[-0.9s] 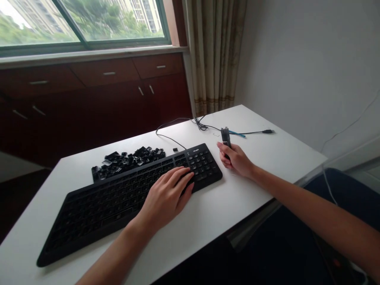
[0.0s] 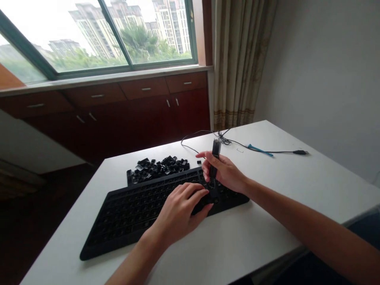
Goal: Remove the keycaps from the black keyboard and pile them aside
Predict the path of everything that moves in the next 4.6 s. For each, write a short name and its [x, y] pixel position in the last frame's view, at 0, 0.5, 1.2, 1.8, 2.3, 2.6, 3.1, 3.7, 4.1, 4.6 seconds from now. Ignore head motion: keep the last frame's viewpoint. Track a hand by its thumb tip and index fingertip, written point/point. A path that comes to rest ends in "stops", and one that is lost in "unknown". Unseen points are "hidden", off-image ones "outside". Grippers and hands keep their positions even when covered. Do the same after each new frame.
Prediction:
black keycap puller: [215, 158] [221, 160] [210, 163] [216, 169] [224, 173] [225, 172] [227, 161] [218, 168] [211, 172] [225, 176]
left hand: [209, 204]/[210, 193] [210, 204]/[208, 194] [211, 205]/[207, 196] [213, 211]/[202, 176] [219, 211]/[203, 180] [218, 210]/[206, 178] [200, 199]/[204, 197] [185, 182]/[190, 176] [213, 215]/[211, 178] [214, 211]/[210, 180]
right hand: [208, 154]/[199, 158] [208, 155]/[217, 173] [199, 159]/[208, 178] [202, 165]/[210, 187] [211, 170]/[215, 193] [209, 169]/[216, 190] [213, 159]/[222, 177] [202, 169]/[215, 184] [197, 172]/[209, 190] [211, 171]/[216, 193]

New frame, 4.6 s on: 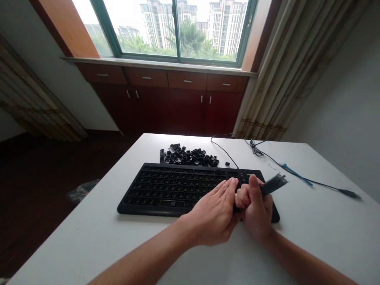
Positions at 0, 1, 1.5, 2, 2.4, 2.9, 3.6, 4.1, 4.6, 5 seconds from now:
black keycap puller: [268, 187] [257, 173] [252, 174] [260, 185] [253, 180] [259, 176] [266, 169] [267, 164] [245, 153] [234, 164]
left hand: [240, 218]/[243, 185] [245, 228]/[238, 180] [245, 227]/[241, 181] [242, 222]/[245, 180] [255, 215]/[240, 172] [263, 207]/[240, 175] [239, 208]/[240, 182] [234, 202]/[236, 181] [232, 198]/[226, 168] [247, 193]/[228, 160]
right hand: [254, 177]/[252, 200] [246, 166]/[249, 193] [240, 169]/[243, 192] [246, 178]/[243, 202] [240, 173]/[240, 193] [246, 171]/[246, 195] [256, 162]/[247, 168] [258, 155]/[255, 173] [232, 153]/[241, 169] [222, 166]/[226, 179]

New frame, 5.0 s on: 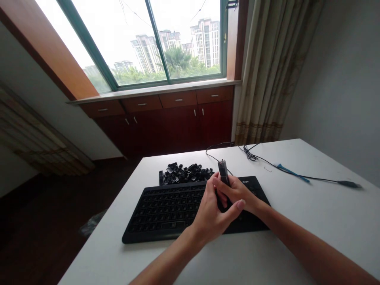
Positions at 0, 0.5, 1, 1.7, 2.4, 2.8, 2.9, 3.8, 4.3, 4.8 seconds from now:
black keycap puller: [224, 177] [229, 178] [238, 179] [244, 171] [251, 165] [255, 155] [254, 159] [243, 166] [253, 165] [243, 172]
black keyboard: [199, 207] [199, 207] [199, 207] [199, 207] [199, 207] [199, 207] [199, 207] [189, 206] [186, 208] [186, 208]
left hand: [240, 203]/[219, 173] [240, 191]/[237, 183] [248, 194]/[240, 182] [248, 213]/[232, 181] [211, 183]/[217, 181] [177, 174]/[171, 168] [165, 179]/[154, 179] [146, 183]/[131, 200] [198, 186]/[197, 180] [227, 219]/[219, 211]
right hand: [213, 181]/[220, 192] [215, 180]/[226, 194] [221, 178]/[230, 194] [228, 169]/[238, 191] [246, 155]/[241, 169] [245, 155]/[247, 165] [248, 161]/[253, 167] [235, 168]/[244, 178] [247, 157]/[234, 169] [232, 165]/[230, 176]

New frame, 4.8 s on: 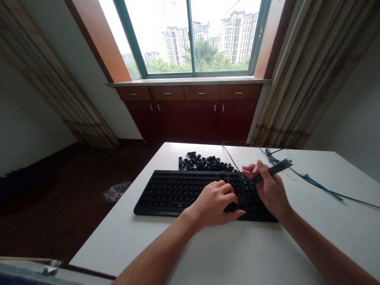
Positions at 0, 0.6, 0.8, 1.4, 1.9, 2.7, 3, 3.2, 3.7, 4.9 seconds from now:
black keycap puller: [272, 171] [261, 178] [257, 179] [266, 187] [268, 198] [235, 179] [246, 182] [250, 181] [248, 175] [265, 182]
left hand: [246, 214]/[236, 204] [234, 208]/[236, 208] [235, 208]/[237, 209] [236, 192]/[245, 185] [223, 180]/[237, 179] [243, 187]/[238, 181] [253, 194]/[245, 186] [253, 193]/[246, 186] [251, 191]/[243, 176] [238, 205]/[234, 190]
right hand: [260, 162]/[255, 173] [246, 172]/[248, 188] [243, 174]/[248, 190] [253, 178]/[249, 196] [247, 201]/[247, 203] [221, 179]/[223, 189] [229, 181]/[230, 190] [233, 179]/[235, 190] [234, 171]/[237, 188] [249, 173]/[250, 191]

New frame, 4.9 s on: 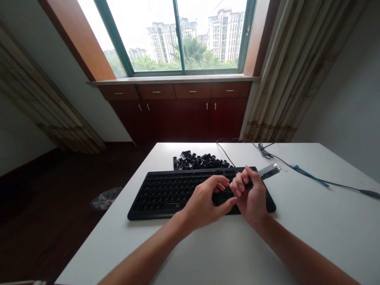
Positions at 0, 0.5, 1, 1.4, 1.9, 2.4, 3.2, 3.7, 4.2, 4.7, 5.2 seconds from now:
black keycap puller: [261, 175] [249, 178] [259, 176] [257, 179] [245, 177] [245, 180] [251, 175] [253, 175] [251, 178] [233, 168] [250, 182]
left hand: [236, 199]/[232, 185] [231, 202]/[229, 176] [228, 200]/[230, 184] [224, 194]/[230, 188] [221, 193]/[229, 188] [220, 190]/[227, 184] [232, 208]/[232, 187] [230, 206]/[230, 191] [230, 205]/[231, 193] [228, 204]/[226, 194] [222, 200]/[224, 194]
right hand: [246, 167]/[247, 184] [240, 168]/[237, 175] [244, 166]/[249, 187] [239, 173]/[247, 192] [228, 175]/[238, 193] [227, 176]/[234, 195] [233, 170]/[243, 188] [236, 169]/[244, 187] [234, 173]/[238, 192] [221, 167]/[229, 186] [236, 173]/[236, 194]

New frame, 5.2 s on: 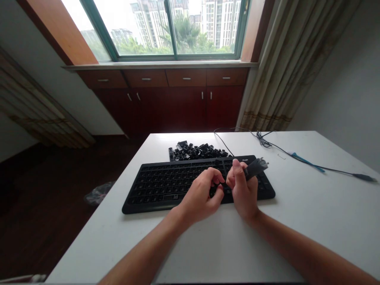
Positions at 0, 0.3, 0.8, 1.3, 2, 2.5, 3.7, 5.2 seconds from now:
black keycap puller: [252, 170] [246, 168] [241, 168] [222, 164] [216, 159] [228, 151] [231, 170] [260, 154]
left hand: [221, 189]/[224, 183] [232, 201]/[227, 189] [226, 196]/[224, 195] [220, 179]/[221, 166] [224, 173]/[219, 162] [231, 186]/[220, 161] [200, 152]/[203, 153] [216, 172]/[217, 165]
right hand: [236, 162]/[237, 182] [231, 163]/[235, 179] [227, 169]/[229, 183] [211, 167]/[212, 169] [206, 162]/[210, 166] [219, 150]/[220, 164] [226, 174]/[226, 169] [250, 156]/[251, 160]

